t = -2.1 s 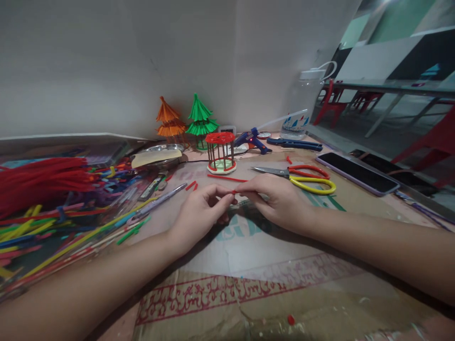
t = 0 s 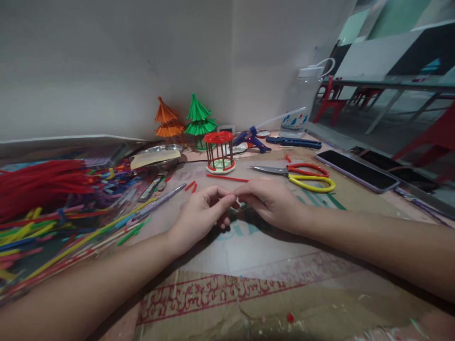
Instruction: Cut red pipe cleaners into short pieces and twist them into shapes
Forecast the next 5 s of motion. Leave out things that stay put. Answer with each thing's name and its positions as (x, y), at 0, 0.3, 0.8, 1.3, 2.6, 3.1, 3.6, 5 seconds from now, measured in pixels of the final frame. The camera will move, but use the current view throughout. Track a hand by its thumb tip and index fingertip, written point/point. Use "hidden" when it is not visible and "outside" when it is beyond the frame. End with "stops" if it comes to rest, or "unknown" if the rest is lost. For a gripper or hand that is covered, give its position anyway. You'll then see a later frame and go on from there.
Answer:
left hand: (239, 196)/(233, 202) (235, 191)/(229, 200) stops
right hand: (242, 195)/(233, 201) (243, 193)/(238, 196) (248, 195)/(244, 194) (247, 198)/(246, 194) (247, 198)/(246, 195) (248, 201)/(246, 195) (248, 201)/(245, 195) (250, 191)/(249, 190)

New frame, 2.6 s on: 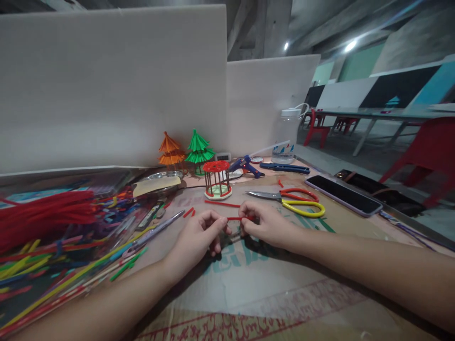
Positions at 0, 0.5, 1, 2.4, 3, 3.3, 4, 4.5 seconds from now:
red pipe cleaner length: (234, 219) (234, 218) (233, 218) (235, 216) (237, 220) (239, 220) (237, 229) (242, 231)
left hand: (231, 216)/(226, 228) (230, 217)/(224, 227) (230, 216)/(224, 227) (230, 216)/(226, 228) (229, 236)/(241, 219) (232, 239)/(243, 222) (237, 236)/(236, 219) (242, 243)/(246, 228)

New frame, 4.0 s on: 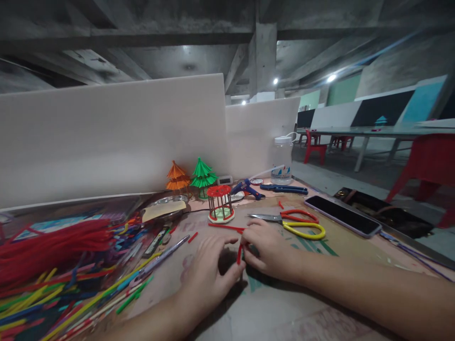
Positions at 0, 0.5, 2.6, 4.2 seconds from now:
red pipe cleaner length: (240, 253) (244, 255) (198, 210) (220, 229)
left hand: (240, 261)/(238, 243) (245, 268)/(248, 252) (198, 210)/(198, 221) (218, 235)/(217, 243)

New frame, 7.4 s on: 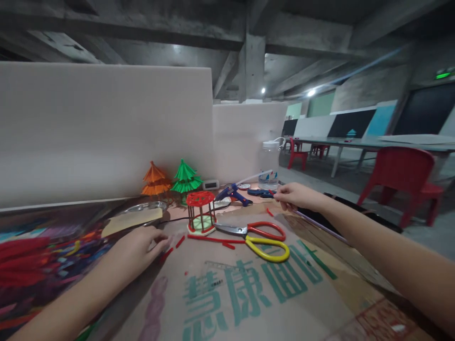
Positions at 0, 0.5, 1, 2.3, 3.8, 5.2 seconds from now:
short red pipe cleaner piece: (269, 212) (269, 212) (267, 213) (221, 271) (271, 205) (214, 268)
short red pipe cleaner piece: (272, 193) (273, 203) hidden (264, 216) hidden hidden
left hand: (168, 239)/(168, 243) (170, 244)/(170, 246) (169, 243)/(171, 245) (216, 263)/(218, 263) (213, 262)/(214, 260) (215, 260)/(220, 249)
right hand: (272, 196)/(279, 204) (276, 208)/(280, 212) (265, 214)/(266, 216) (215, 278)/(218, 276) (274, 206)/(274, 209) (210, 274)/(217, 267)

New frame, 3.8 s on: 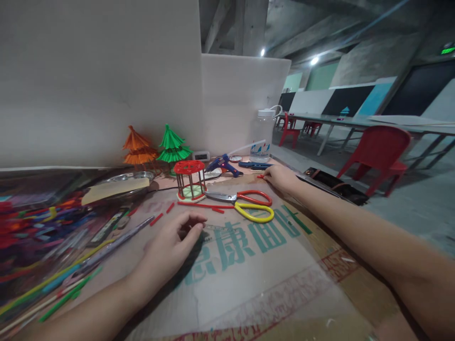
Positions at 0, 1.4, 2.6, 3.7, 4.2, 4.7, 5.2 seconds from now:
short red pipe cleaner piece: (261, 176) (205, 227) (204, 233) (259, 168) (220, 220) (216, 225) (217, 218)
left hand: (203, 223)/(204, 222) (204, 222)/(210, 213) (206, 220)/(203, 229) (131, 197)/(137, 197) (161, 216)/(158, 218) (169, 200)/(164, 208) (173, 205)/(169, 211)
right hand: (264, 177)/(263, 180) (200, 233)/(207, 227) (199, 225)/(206, 234) (257, 171)/(262, 170) (226, 216)/(227, 221) (222, 222)/(222, 226) (221, 219)/(219, 221)

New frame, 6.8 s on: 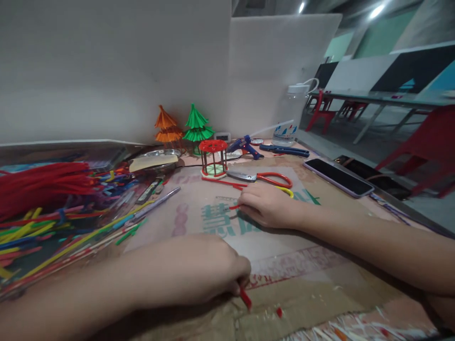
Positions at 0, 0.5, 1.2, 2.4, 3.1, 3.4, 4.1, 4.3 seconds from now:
short red pipe cleaner piece: (245, 297) (218, 185) (221, 183) (228, 186) hidden hidden hidden hidden
left hand: (234, 282)/(236, 290) (223, 188)/(216, 192) (227, 185)/(220, 191) (214, 185)/(217, 187) (209, 183)/(206, 188) (220, 211)/(214, 198) (219, 212)/(218, 198) (220, 211)/(224, 195)
right hand: (240, 210)/(241, 211) (238, 187)/(239, 188) (223, 179)/(226, 180) (225, 185)/(227, 185) (226, 187)/(225, 187) (225, 191)/(219, 189) (226, 188)/(226, 188) (226, 186)/(226, 187)

